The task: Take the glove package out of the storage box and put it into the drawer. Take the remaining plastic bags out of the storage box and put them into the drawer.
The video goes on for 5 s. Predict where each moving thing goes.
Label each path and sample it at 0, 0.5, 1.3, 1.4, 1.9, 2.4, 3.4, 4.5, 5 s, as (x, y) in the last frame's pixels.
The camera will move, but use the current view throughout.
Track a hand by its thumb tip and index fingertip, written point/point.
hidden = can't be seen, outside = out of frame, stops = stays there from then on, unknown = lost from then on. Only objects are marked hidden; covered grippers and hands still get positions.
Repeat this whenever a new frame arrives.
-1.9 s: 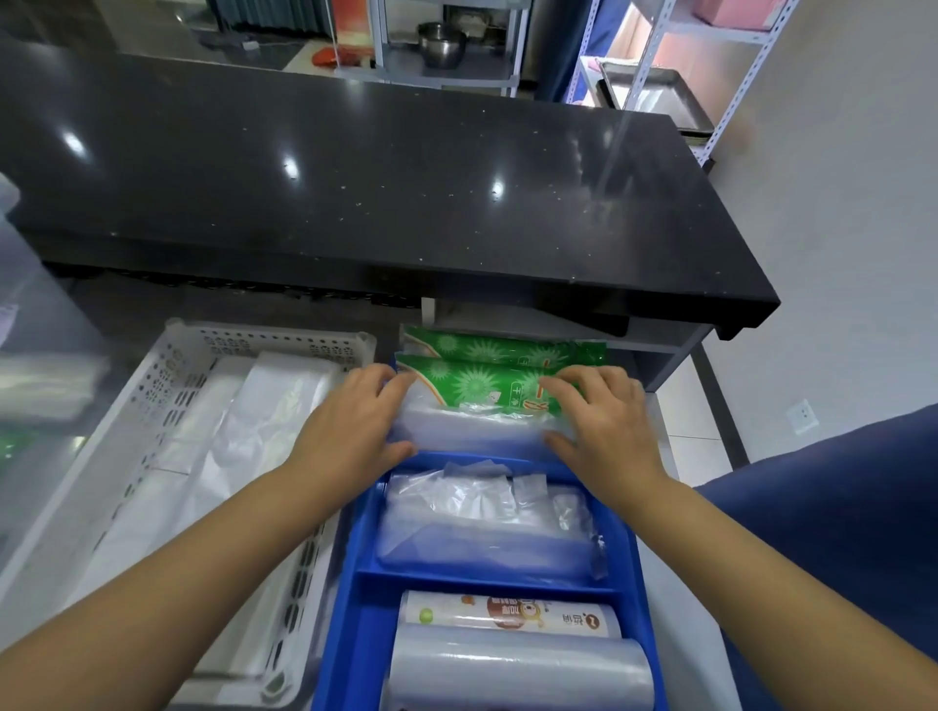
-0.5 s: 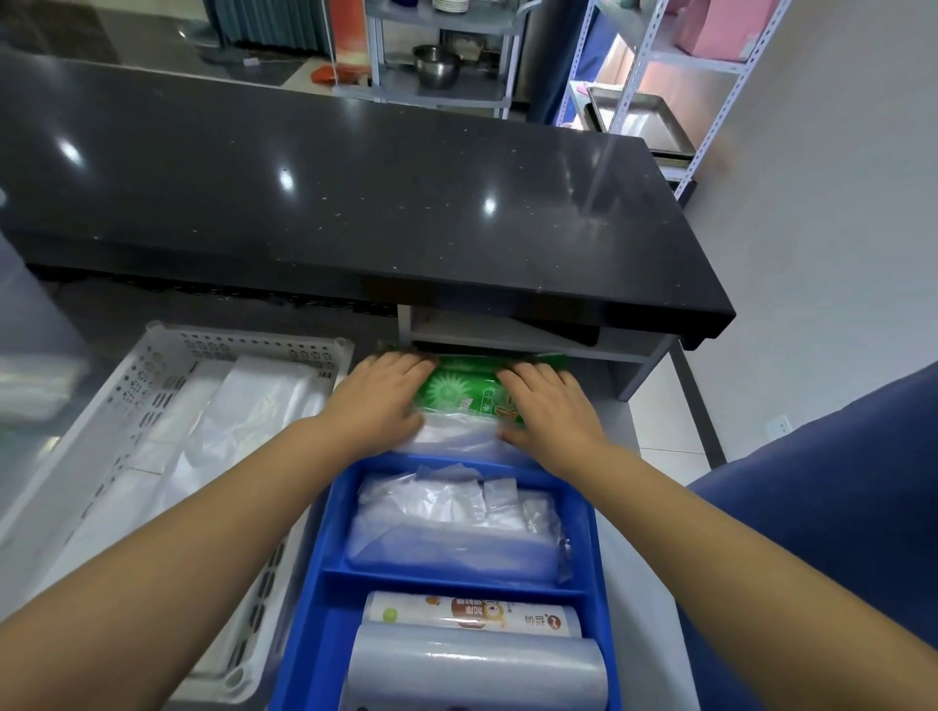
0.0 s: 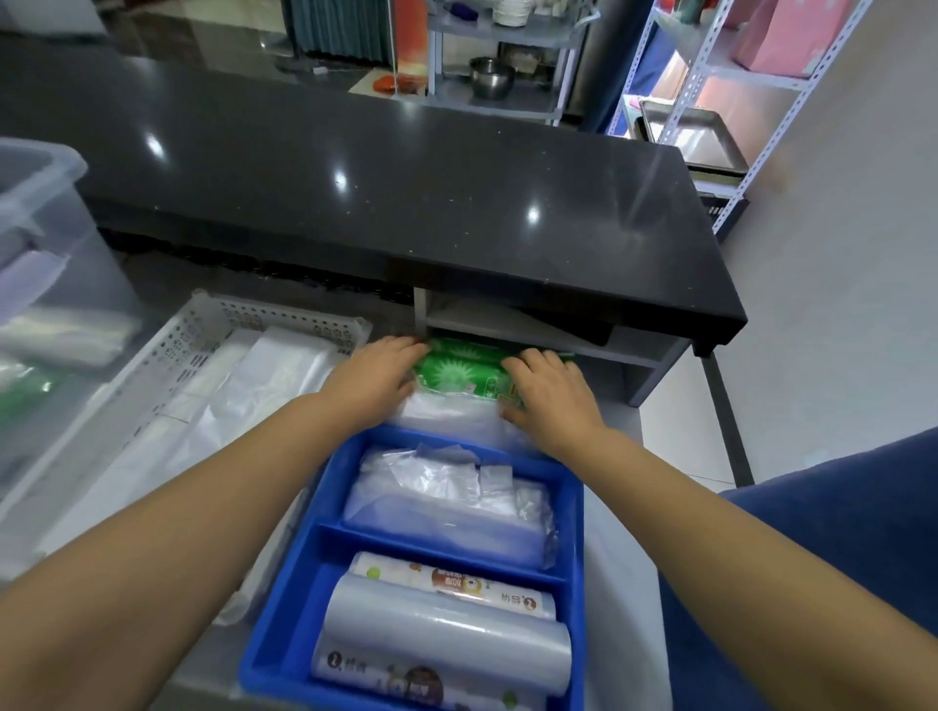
rubber-banded bundle of white plastic bags: (70, 337) (70, 337) (70, 337) (70, 337) (70, 337) (52, 329) outside outside outside
left hand: (412, 379)/(428, 338) (332, 374)/(351, 362) outside outside outside outside outside outside outside
right hand: (499, 402)/(502, 354) (410, 392)/(413, 387) outside outside outside outside outside outside outside

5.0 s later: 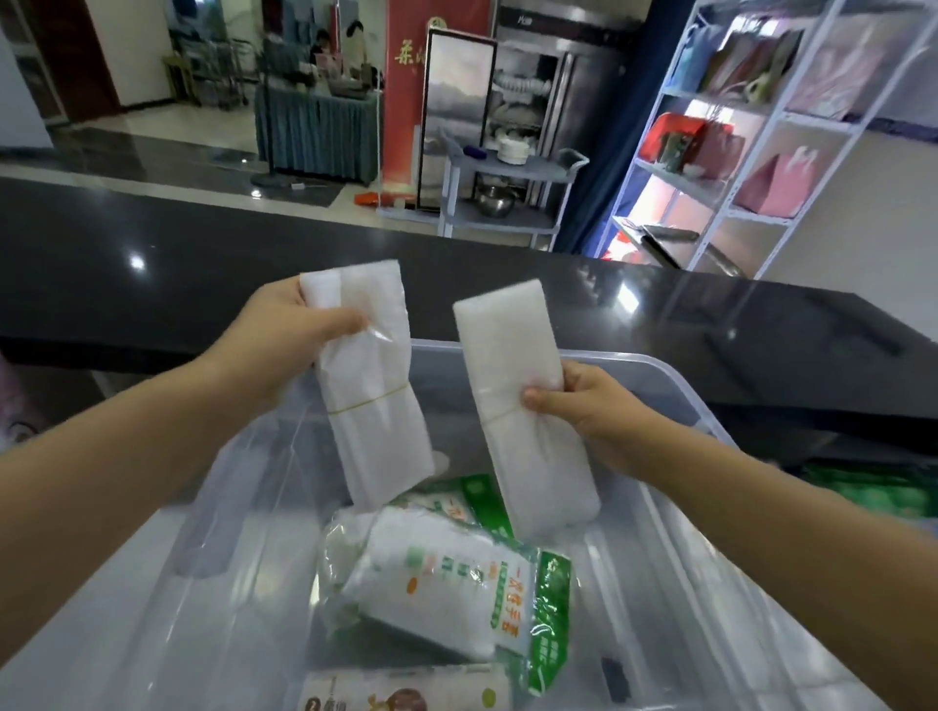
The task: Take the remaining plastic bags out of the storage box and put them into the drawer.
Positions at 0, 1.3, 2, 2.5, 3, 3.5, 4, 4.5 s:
rubber-banded bundle of white plastic bags: (369, 388) outside outside outside outside outside outside outside
rubber-banded bundle of white plastic bags: (525, 409) outside outside outside outside outside outside outside
clear packet of folded plastic bags: (872, 636) (872, 636) (872, 636) (873, 608) (916, 615) (874, 490) (870, 510) (911, 515)
left hand: (370, 312)/(362, 293) outside outside outside/(897, 586) outside (934, 523)/(936, 522) (909, 550)/(925, 557) outside
right hand: (518, 396)/(513, 387) outside outside outside outside outside outside outside

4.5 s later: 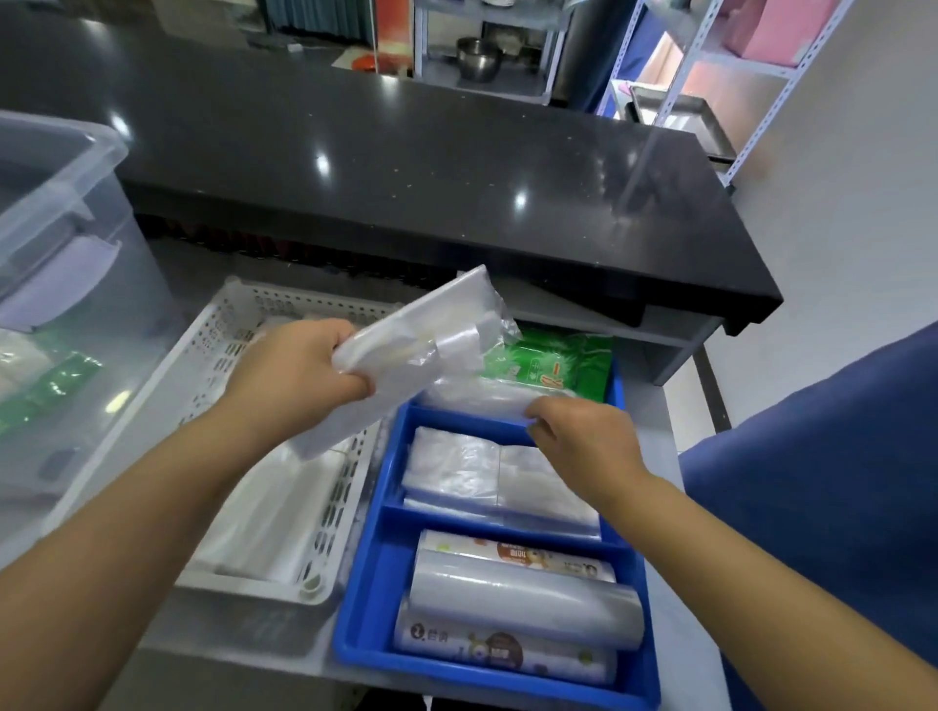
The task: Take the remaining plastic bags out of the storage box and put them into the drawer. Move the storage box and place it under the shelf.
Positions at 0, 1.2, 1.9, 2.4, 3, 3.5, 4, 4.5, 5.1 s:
clear packet of folded plastic bags: (410, 352) (499, 479) (497, 480) (528, 490) stops
clear plastic storage box: (66, 301) (66, 301) (66, 301) (66, 301) (66, 301) (66, 301) (66, 301) outside outside
left hand: (375, 384)/(363, 371) (414, 442)/(440, 441) (417, 478)/(433, 455) (428, 525)/(437, 516) (134, 563)/(133, 559) outside outside outside outside
right hand: (533, 419)/(527, 411) (568, 479)/(559, 447) (555, 519)/(552, 463) (577, 499)/(563, 485) (340, 498)/(327, 483) outside outside outside outside

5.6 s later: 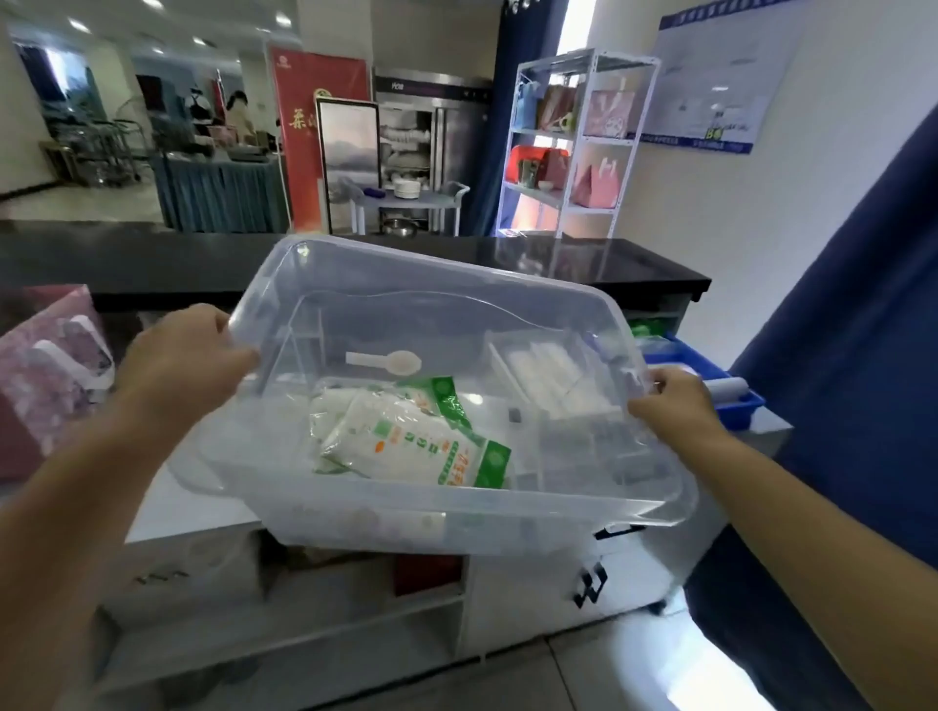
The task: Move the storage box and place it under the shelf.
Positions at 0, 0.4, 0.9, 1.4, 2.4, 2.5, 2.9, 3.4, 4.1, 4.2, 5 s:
clear plastic storage box: (437, 403) (681, 549) (928, 584) outside (904, 367) (898, 362) (859, 345) (819, 345) (767, 335) (760, 332) (692, 313)
left hand: (253, 351)/(233, 352) (507, 456)/(493, 452) (747, 452)/(731, 438) (826, 362)/(818, 359) (819, 307)/(809, 301) (812, 305)/(806, 301) (785, 294)/(782, 295) (756, 301)/(748, 303) (711, 292)/(704, 290) (703, 289)/(697, 287) (650, 280)/(645, 282)
right hand: (629, 398)/(631, 384) outside outside outside outside outside outside (936, 343)/(931, 343) (858, 333)/(855, 330) (845, 330)/(844, 327) (757, 307)/(756, 306)

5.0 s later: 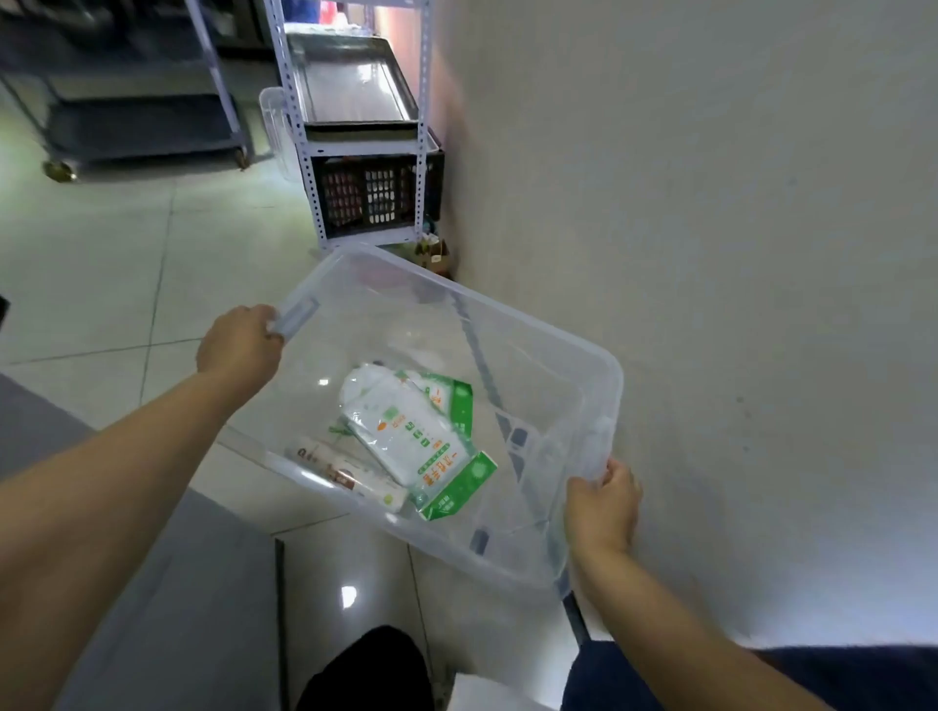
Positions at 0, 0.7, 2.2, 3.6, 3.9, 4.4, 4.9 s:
clear plastic storage box: (432, 418) (347, 257) (91, 85) (177, 49) (212, 81) (239, 97) (249, 87)
left hand: (271, 331)/(269, 329) (209, 218)/(206, 224) outside (103, 22)/(102, 26) (150, 58)/(151, 63) (184, 80)/(186, 82) (203, 77)/(201, 76)
right hand: (581, 479)/(585, 461) (453, 254)/(451, 246) (181, 67)/(175, 61) (235, 37)/(239, 36) (266, 66)/(269, 65) (283, 84)/(292, 73) (219, 86)/(227, 80)

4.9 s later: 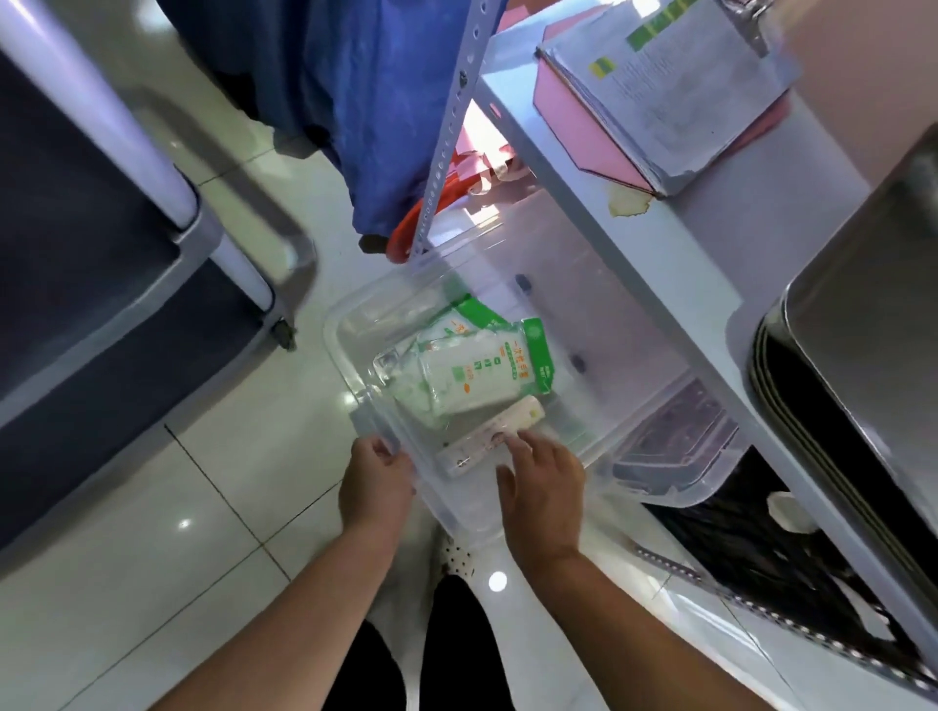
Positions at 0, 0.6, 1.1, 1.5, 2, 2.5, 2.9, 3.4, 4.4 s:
clear plastic storage box: (491, 367) (557, 334) (563, 337) (555, 333) (529, 319) (511, 311) (511, 311) (511, 311) (533, 273)
clear plastic box lid: (677, 447) (677, 447) (677, 447) (655, 430) (621, 425) (616, 422) (577, 399) (511, 307) (535, 280)
left hand: (403, 451)/(395, 451) (514, 402)/(516, 398) (501, 376)/(480, 365) (480, 346)/(477, 350) (449, 334)/(415, 306) (574, 419)/(575, 413) (482, 350)/(490, 351) (391, 255)/(398, 235) (467, 231)/(461, 228)
right hand: (501, 480)/(505, 443) (549, 474)/(563, 445) (681, 494)/(717, 499) (637, 445)/(647, 449) (539, 417)/(568, 428) (545, 457)/(569, 443) (572, 529)/(607, 535) (530, 434)/(570, 445) (588, 362)/(584, 376)

